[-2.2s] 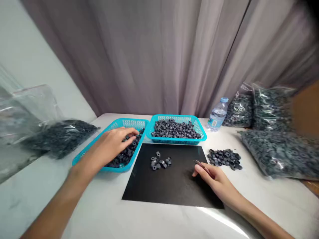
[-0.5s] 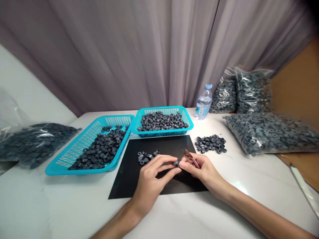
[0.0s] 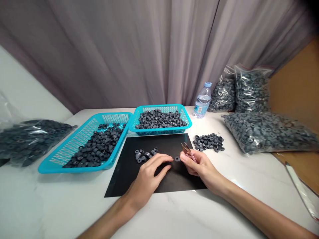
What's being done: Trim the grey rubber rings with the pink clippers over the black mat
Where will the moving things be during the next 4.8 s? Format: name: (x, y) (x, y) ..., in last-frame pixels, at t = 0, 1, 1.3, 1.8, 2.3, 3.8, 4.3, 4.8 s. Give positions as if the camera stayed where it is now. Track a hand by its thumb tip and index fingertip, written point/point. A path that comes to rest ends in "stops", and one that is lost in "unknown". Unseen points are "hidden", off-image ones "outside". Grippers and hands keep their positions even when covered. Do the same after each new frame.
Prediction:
pink clippers: (189, 153) (190, 156) (190, 153) (190, 150) (178, 159) (182, 159) stops
grey rubber ring: (177, 159) (175, 163) (175, 161) (174, 161) (112, 120) hidden hidden hidden
grey rubber ring: hidden hidden hidden hidden (169, 163) (172, 164) (173, 165) (175, 167)
left hand: (170, 166)/(175, 163) (174, 167)/(177, 162) (175, 167)/(175, 161) (174, 162)/(172, 157) (116, 128)/(109, 122) (171, 168)/(171, 166) (171, 169)/(173, 165) (173, 172)/(173, 169)
right hand: (182, 156)/(185, 163) (180, 158)/(183, 165) (182, 155)/(181, 162) (182, 151)/(180, 157) (170, 167)/(169, 164) (176, 163)/(173, 153) stops

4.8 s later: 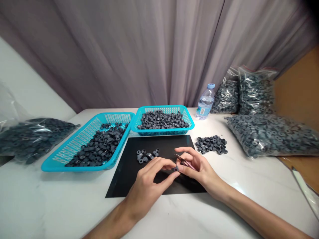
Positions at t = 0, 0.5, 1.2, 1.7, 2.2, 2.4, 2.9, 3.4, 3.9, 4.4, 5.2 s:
pink clippers: (184, 162) (185, 153) (185, 149) (184, 150) (181, 151) (180, 152) (179, 153) (182, 169) (185, 161) (187, 157) (190, 162)
grey rubber ring: hidden hidden hidden hidden hidden hidden hidden (166, 165) (173, 164) (174, 165) (177, 165)
left hand: (175, 173)/(176, 170) (175, 167)/(176, 164) (174, 163)/(180, 166) (119, 134)/(121, 133) (121, 137)/(127, 136) (156, 154)/(157, 147) (161, 158)/(165, 155) (167, 169)/(171, 162) (171, 170)/(172, 165) (173, 170)/(174, 166) (174, 164)/(178, 172)
right hand: (180, 166)/(177, 153) (184, 157)/(181, 152) (185, 152)/(180, 152) (184, 152)/(179, 155) (182, 153)/(177, 157) (182, 153)/(177, 158) (180, 156)/(176, 161) (176, 169)/(174, 174) (178, 162)/(175, 167) (183, 159)/(178, 164) (181, 168)/(177, 162)

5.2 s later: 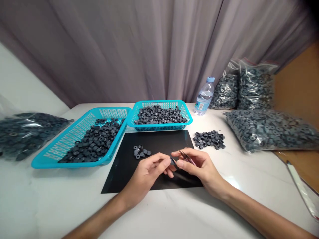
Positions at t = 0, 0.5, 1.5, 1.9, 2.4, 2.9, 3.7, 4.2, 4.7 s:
pink clippers: (186, 157) (187, 155) (184, 161) (183, 160) (180, 163) (183, 159) (183, 163) (183, 163) (183, 152)
grey rubber ring: hidden hidden (160, 162) (163, 164) (167, 161) (171, 164) (170, 160) (168, 160) (165, 158)
grey rubber ring: hidden hidden (160, 166) hidden hidden hidden (175, 167) (174, 164) (178, 157)
left hand: (170, 160)/(174, 168) (173, 165)/(173, 159) (104, 132)/(111, 124) (164, 169)/(168, 160) (170, 166)/(170, 160) (174, 171)/(173, 163) (169, 167)/(168, 161) (169, 159)/(169, 161) (166, 157)/(166, 156)
right hand: (178, 164)/(173, 158) (179, 158)/(176, 158) (177, 160)/(175, 163) (177, 160)/(175, 161) (172, 162)/(175, 166) (174, 161)/(180, 167) (173, 175)/(176, 166) (174, 168)/(174, 165) (180, 157)/(177, 153)

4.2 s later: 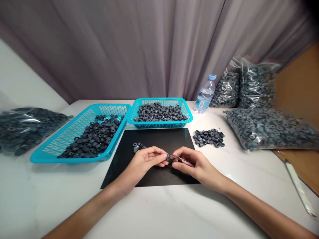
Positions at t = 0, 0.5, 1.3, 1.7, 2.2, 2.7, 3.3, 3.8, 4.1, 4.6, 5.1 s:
pink clippers: (182, 160) (182, 149) (182, 151) (180, 151) (179, 150) (181, 153) (182, 144) (181, 145) (179, 146) (179, 148) (177, 150)
grey rubber ring: (168, 157) (164, 155) (169, 161) (145, 141) hidden hidden hidden hidden hidden hidden hidden
grey rubber ring: (174, 161) (178, 154) (176, 157) (174, 158) (173, 157) (170, 162) (165, 156) (164, 155) (165, 154) (151, 143) hidden
left hand: (168, 156)/(168, 158) (166, 154)/(165, 153) (174, 167)/(170, 161) (147, 144)/(145, 142) (148, 148)/(146, 139) (169, 169)/(175, 160) (167, 161)/(169, 156) (166, 156)/(170, 151) (165, 155)/(170, 150) (147, 145)/(152, 140) unknown
right hand: (174, 165)/(173, 162) (179, 154)/(177, 151) (177, 154)/(175, 154) (176, 155)/(173, 155) (175, 154)/(173, 155) (174, 159)/(172, 159) (180, 147)/(176, 152) (179, 148)/(175, 154) (178, 149)/(175, 155) (178, 150)/(174, 156) (176, 151)/(173, 159)

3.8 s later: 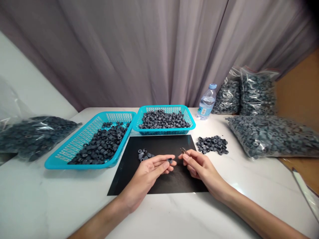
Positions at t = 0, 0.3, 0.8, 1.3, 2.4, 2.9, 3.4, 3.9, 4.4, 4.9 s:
pink clippers: (185, 152) (184, 153) (184, 154) (182, 156) (182, 159) stops
grey rubber ring: (170, 161) (170, 161) (157, 150) hidden hidden hidden hidden hidden hidden hidden
left hand: (171, 162)/(175, 157) (171, 162)/(175, 156) (153, 151)/(158, 146) unknown
right hand: (184, 155)/(180, 161) (183, 156)/(180, 161) (183, 157)/(179, 163) (181, 158)/(178, 165) (180, 159)/(178, 167) (180, 159)/(178, 168) stops

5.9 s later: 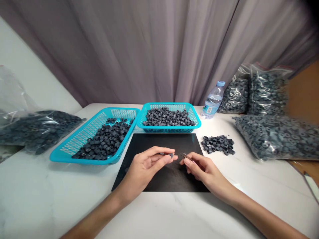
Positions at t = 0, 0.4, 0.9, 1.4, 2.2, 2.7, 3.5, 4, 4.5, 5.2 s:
pink clippers: (186, 157) (187, 157) (190, 161) (189, 163) (189, 164) (189, 163) (188, 165) (189, 165) stops
grey rubber ring: hidden hidden hidden hidden (165, 151) (162, 149) (155, 141) hidden hidden hidden
left hand: (170, 158)/(172, 153) (168, 158)/(171, 152) (140, 139)/(144, 133) (156, 150)/(160, 148) (169, 156)/(169, 149) (161, 147)/(167, 148) (151, 144)/(152, 139) (150, 141)/(150, 139) (162, 149)/(165, 145) (165, 152)/(165, 146)
right hand: (185, 159)/(183, 169) (185, 160)/(183, 169) (183, 159)/(181, 168) (183, 162)/(181, 170) (183, 162)/(181, 171) (182, 162)/(182, 172) (182, 163)/(180, 172) (182, 164)/(181, 174) stops

